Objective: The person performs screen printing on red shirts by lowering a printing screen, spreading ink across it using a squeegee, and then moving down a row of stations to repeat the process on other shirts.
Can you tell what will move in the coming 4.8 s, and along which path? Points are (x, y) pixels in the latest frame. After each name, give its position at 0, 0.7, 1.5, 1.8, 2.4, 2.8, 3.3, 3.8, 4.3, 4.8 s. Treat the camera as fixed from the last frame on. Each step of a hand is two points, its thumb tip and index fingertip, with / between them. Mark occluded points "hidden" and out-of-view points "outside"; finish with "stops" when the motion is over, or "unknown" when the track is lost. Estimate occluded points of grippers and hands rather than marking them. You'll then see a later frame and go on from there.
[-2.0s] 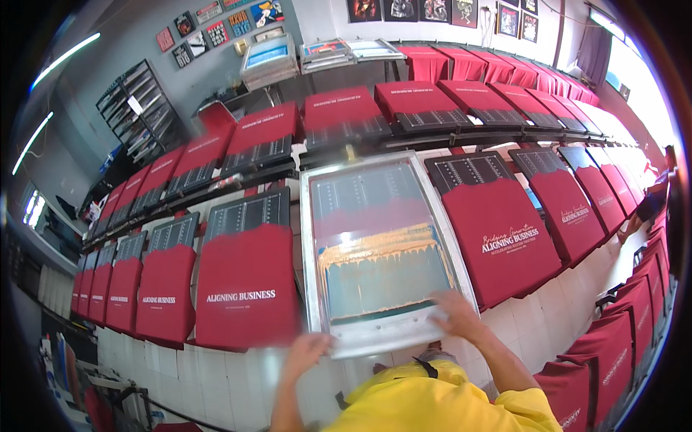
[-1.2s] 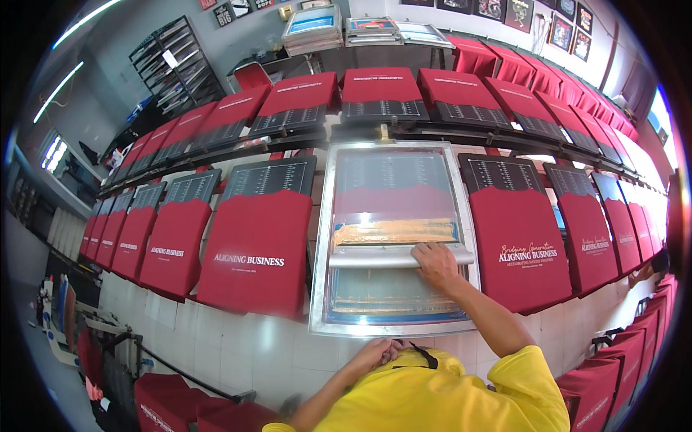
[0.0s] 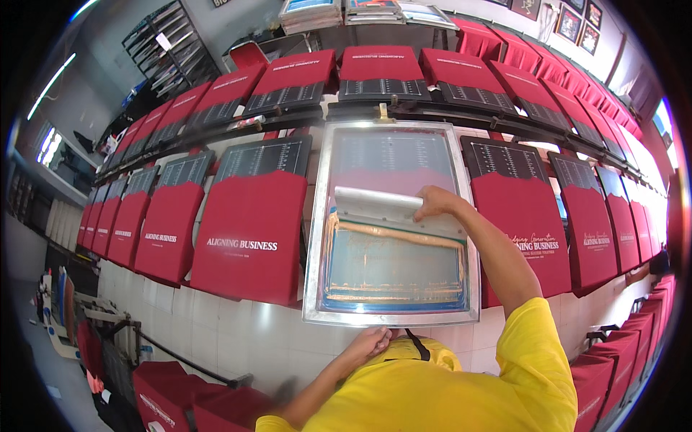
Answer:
metal-handled squeegee: (390, 205) (397, 291) (392, 289) (391, 234) (390, 311) (391, 237) (393, 294) (395, 311) (393, 310) (384, 317)
left hand: (385, 327)/(389, 338) (344, 307)/(350, 290) (333, 294)/(342, 280) (333, 239)/(342, 228) (329, 314)/(339, 300) (334, 243)/(340, 235) (331, 301)/(339, 290) (344, 325)/(346, 303) (307, 280)/(308, 282) (291, 279)/(295, 277)
right hand: (417, 223)/(415, 210) (422, 294)/(419, 287) (446, 295)/(444, 288) (445, 238)/(442, 232) (445, 315)/(442, 304) (446, 244)/(443, 236) (448, 303)/(445, 295) (433, 324)/(443, 304) (481, 271)/(480, 267) (480, 275)/(476, 285)

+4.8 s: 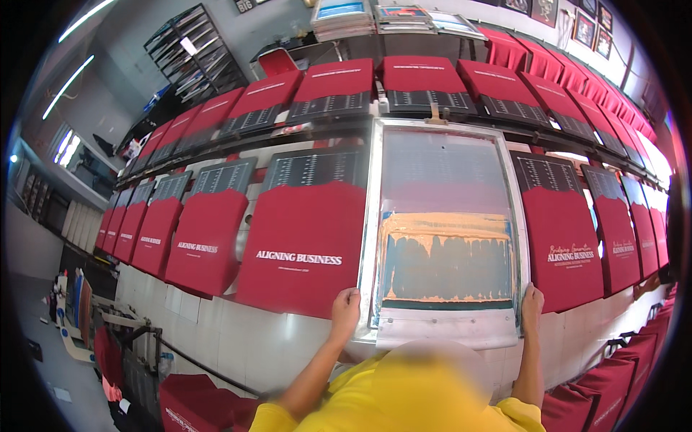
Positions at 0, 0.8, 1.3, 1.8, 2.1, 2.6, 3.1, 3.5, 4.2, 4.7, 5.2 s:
aluminium-framed printing screen: (447, 225) (314, 232) (312, 223) stops
metal-handled squeegee: (447, 327) (312, 318) (309, 309) (308, 309) (293, 304) (298, 304) (307, 249) (309, 244) (305, 227) (301, 299) (298, 299)
left hand: (354, 292)/(355, 290) (240, 278)/(247, 283) (240, 273)/(245, 280) (244, 276)/(246, 278) (237, 291)/(243, 294) (295, 336)/(306, 337) (298, 327)/(307, 336) (298, 330)/(302, 340) (297, 327)/(300, 337) (291, 331)/(298, 339) (256, 299)/(258, 291)
right hand: (531, 283)/(525, 293) (402, 289)/(403, 297) (396, 282)/(397, 289) (393, 282)/(393, 289) (339, 303)/(347, 294) (312, 316)/(312, 306) (323, 255)/(320, 251) (325, 250)/(323, 246) (321, 241)/(328, 230) (317, 312)/(314, 303) (346, 318)/(344, 307)

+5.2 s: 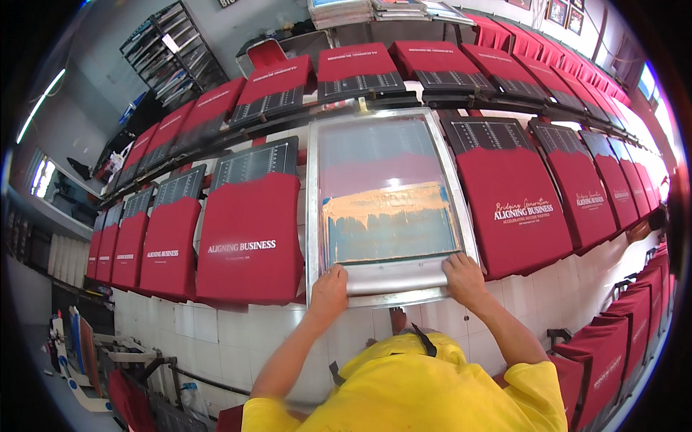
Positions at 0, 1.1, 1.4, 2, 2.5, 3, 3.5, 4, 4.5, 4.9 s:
aluminium-framed printing screen: (385, 199) (385, 199) (385, 199) (385, 199) (385, 199) (385, 199) (386, 201) (379, 196) (281, 218) (258, 220)
metal-handled squeegee: (396, 275) (384, 223) (392, 297) (384, 217) (390, 275) (395, 293) (399, 296) (395, 297) (290, 313) (266, 302)
left hand: (339, 290)/(342, 280) (325, 237)/(334, 223) (331, 310)/(340, 294) (326, 229)/(335, 218) (330, 286)/(338, 274) (347, 310)/(347, 287) (308, 275)/(308, 275) (301, 269)/(304, 270) (219, 281)/(223, 280) (203, 276)/(208, 277)
right hand: (449, 282)/(447, 270) (442, 228)/(439, 217) (448, 300)/(445, 284) (438, 222)/(435, 211) (447, 279)/(445, 266) (439, 299)/(444, 278) (476, 245)/(476, 244) (482, 246)/(481, 258) (382, 271)/(383, 284) (346, 264)/(350, 273)

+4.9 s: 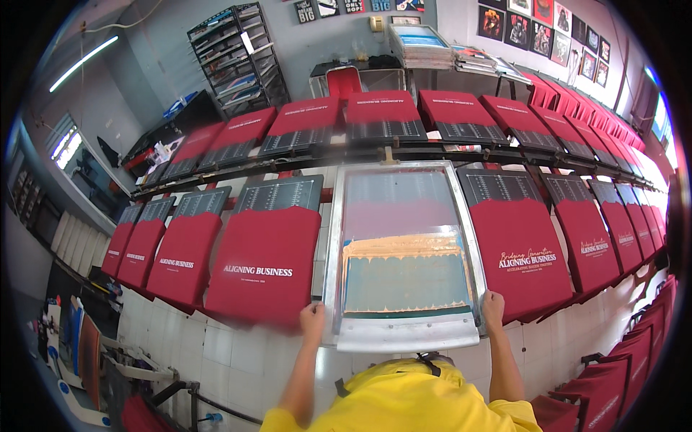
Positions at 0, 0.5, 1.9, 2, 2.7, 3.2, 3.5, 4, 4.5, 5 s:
metal-handled squeegee: (408, 333) (403, 329) (403, 316) (402, 306) (403, 263) (402, 245) (405, 282) (405, 313) (400, 305) (397, 300)
left hand: (321, 303)/(322, 305) (318, 299)/(319, 301) (396, 348)/(407, 350) (396, 347)/(409, 349) (395, 346)/(399, 358) (394, 343)/(398, 356) (394, 343)/(398, 355) (374, 337)/(374, 322) (347, 315)/(352, 303) (348, 306)/(355, 291)
right hand: (489, 291)/(486, 300) (483, 289)/(481, 298) (422, 321)/(421, 313) (424, 315)/(421, 306) (420, 265)/(417, 261) (418, 255)/(419, 247) (421, 293)/(422, 282) (423, 318)/(421, 308) (448, 310)/(448, 306) (445, 300)/(444, 295)

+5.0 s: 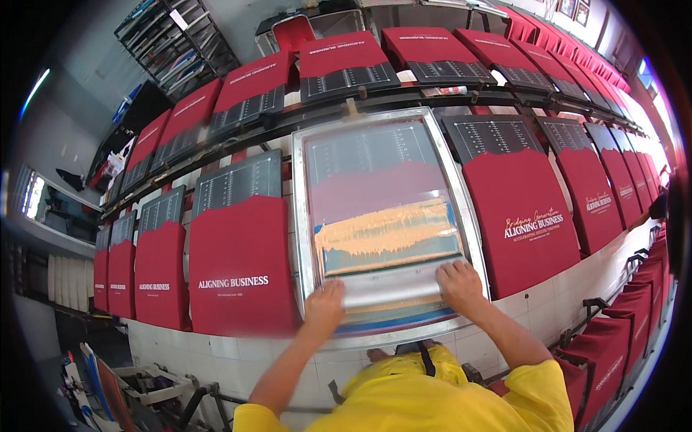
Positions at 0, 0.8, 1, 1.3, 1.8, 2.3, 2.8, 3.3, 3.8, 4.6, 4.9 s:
aluminium-framed printing screen: (384, 218) (384, 218) (384, 218) (384, 218) (384, 218) (384, 218) (385, 215) (375, 214) (274, 242) (247, 239) (247, 237)
metal-handled squeegee: (390, 288) (397, 326) (392, 301) (383, 240) (394, 308) (399, 315) (397, 316) (394, 318) (297, 341) (266, 324) (265, 325)
left hand: (336, 302)/(341, 285) (339, 338)/(345, 323) (334, 314)/(342, 299) (328, 256)/(333, 246) (335, 319)/(341, 308) (346, 340)/(344, 318) (299, 303)/(299, 302) (289, 302)/(291, 297) (214, 317)/(220, 318) (198, 300)/(204, 300) (199, 300)/(205, 302)
right hand: (445, 282)/(444, 277) (451, 319)/(450, 312) (447, 295)/(447, 290) (439, 238)/(437, 233) (447, 301)/(447, 297) (433, 327)/(445, 306) (477, 263)/(476, 263) (481, 268)/(477, 273) (393, 297)/(393, 303) (345, 287)/(349, 292) (343, 289)/(346, 292)

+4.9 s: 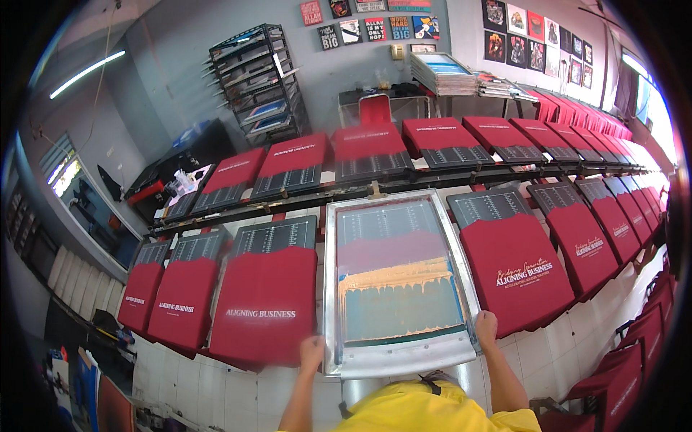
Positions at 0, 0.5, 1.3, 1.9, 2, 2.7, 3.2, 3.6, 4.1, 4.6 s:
metal-handled squeegee: (408, 357) (398, 358) (401, 296) (399, 291) (399, 284) (406, 316) (408, 340) (405, 338) (400, 324) (399, 318)
left hand: (322, 338)/(323, 341) (356, 369)/(359, 372) (408, 374)/(416, 381) (405, 378)/(410, 387) (405, 378)/(410, 388) (406, 373)/(412, 383) (366, 362)/(370, 344) (351, 354)/(356, 343) (350, 334)/(357, 322) (344, 330)/(354, 317)
right hand: (482, 312)/(479, 318) (440, 356)/(441, 336) (420, 302)/(415, 295) (418, 290)/(415, 286) (417, 286)/(414, 282) (426, 323)/(423, 311) (432, 342)/(430, 335) (456, 339)/(454, 331) (451, 325)/(447, 317) (452, 321)/(448, 310)

